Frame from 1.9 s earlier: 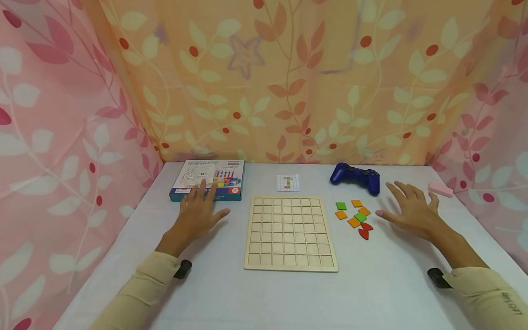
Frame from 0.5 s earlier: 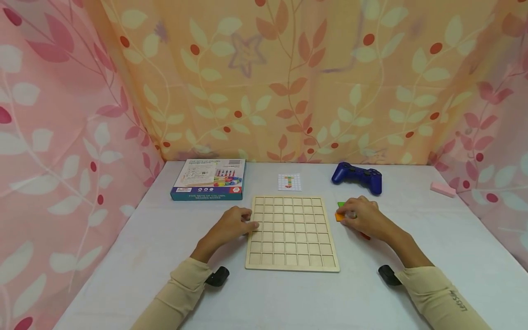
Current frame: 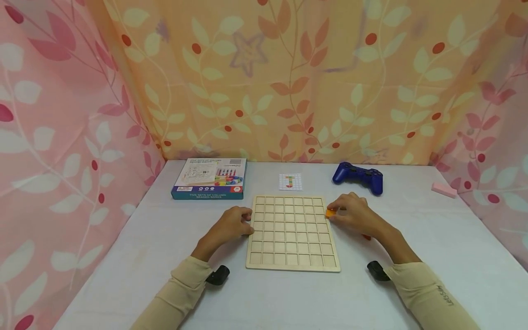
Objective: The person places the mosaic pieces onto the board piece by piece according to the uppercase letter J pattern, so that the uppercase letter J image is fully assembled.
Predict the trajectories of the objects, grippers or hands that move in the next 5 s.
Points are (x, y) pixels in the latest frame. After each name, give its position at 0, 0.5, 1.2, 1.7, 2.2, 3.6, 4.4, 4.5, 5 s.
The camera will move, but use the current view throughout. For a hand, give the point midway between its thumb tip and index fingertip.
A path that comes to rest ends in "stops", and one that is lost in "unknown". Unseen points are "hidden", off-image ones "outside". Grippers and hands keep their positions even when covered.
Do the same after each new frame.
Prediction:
orange square tile: (330, 214) (308, 209) (284, 207) (279, 208) stops
right hand: (329, 215) (306, 212) (282, 210) (276, 210) (283, 208) (358, 204) (358, 206) (357, 206) (353, 206)

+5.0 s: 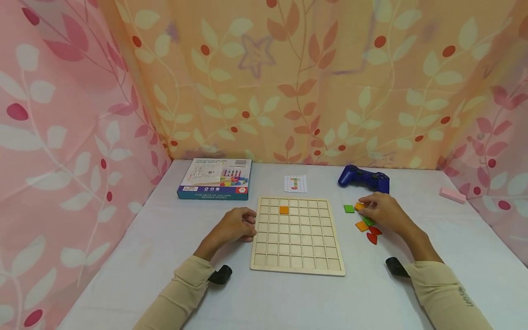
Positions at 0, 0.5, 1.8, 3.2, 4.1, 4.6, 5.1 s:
orange square tile: (360, 206) (336, 206) (304, 210) stops
green square tile: (349, 209) (349, 209) (349, 209) (349, 209) (349, 209) (338, 207) (321, 207)
right hand: (359, 209) (335, 208) (304, 212) (345, 209) (347, 210) (336, 208) (319, 209)

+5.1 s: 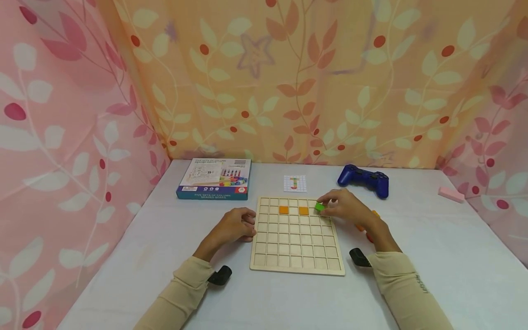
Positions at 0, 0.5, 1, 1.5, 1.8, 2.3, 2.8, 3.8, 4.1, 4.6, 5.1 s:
green square tile: (320, 207) (301, 209) (294, 209) stops
orange square tile: (375, 214) (375, 214) (375, 214) (375, 214) (375, 214) (375, 214) (376, 215) (377, 217) (377, 218) (371, 215) (345, 212)
right hand: (318, 209) (300, 210) (292, 212) (292, 213) (291, 212) (306, 210) (343, 212) (373, 219) (374, 220) (367, 219) (343, 214)

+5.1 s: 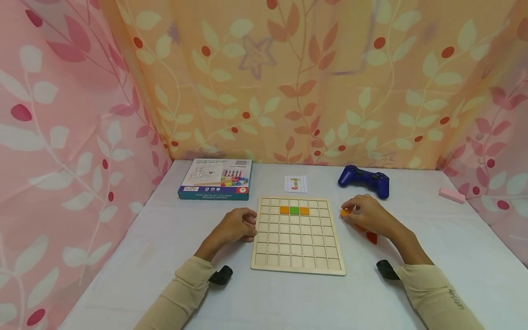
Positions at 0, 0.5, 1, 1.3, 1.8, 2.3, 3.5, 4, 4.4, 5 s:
orange square tile: (346, 213) (322, 213) (303, 214) (297, 216) stops
right hand: (343, 214) (318, 216) (299, 216) (293, 219) (292, 220) (293, 221) (352, 219) (369, 221) (372, 222) (359, 221)

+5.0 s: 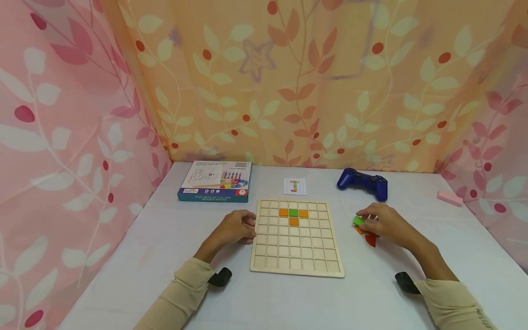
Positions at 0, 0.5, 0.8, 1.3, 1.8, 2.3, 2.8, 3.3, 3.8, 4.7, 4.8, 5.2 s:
green square tile: (358, 221) (330, 223) (316, 224) (300, 226) (294, 229) stops
orange square tile: (360, 230) (360, 230) (360, 230) (360, 230) (360, 230) (360, 230) (360, 229) (360, 229) (360, 228) (357, 227) (353, 227) (334, 230)
right hand: (357, 223) (329, 225) (315, 226) (298, 229) (292, 232) (292, 234) (311, 230) (341, 228) (358, 229) (354, 230) (350, 230) (331, 233)

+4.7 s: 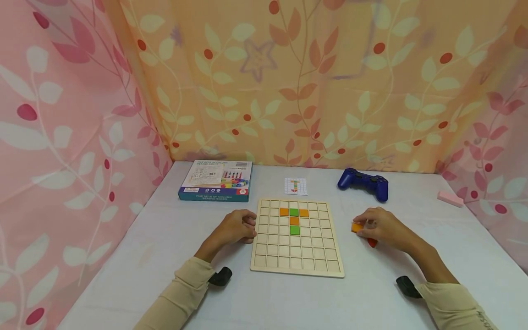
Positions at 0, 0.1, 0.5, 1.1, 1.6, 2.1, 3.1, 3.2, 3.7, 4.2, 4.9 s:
orange square tile: (357, 227) (353, 227) (334, 230) (308, 234) (296, 237) stops
red quarter-circle tile: (374, 233) (374, 233) (374, 233) (374, 233) (374, 233) (374, 233) (374, 233) (374, 233) (374, 233) (378, 234) (384, 238)
right hand: (354, 230) (351, 230) (332, 233) (305, 238) (294, 241) (293, 242) (316, 238) (323, 237) (355, 233) (375, 236) (383, 241)

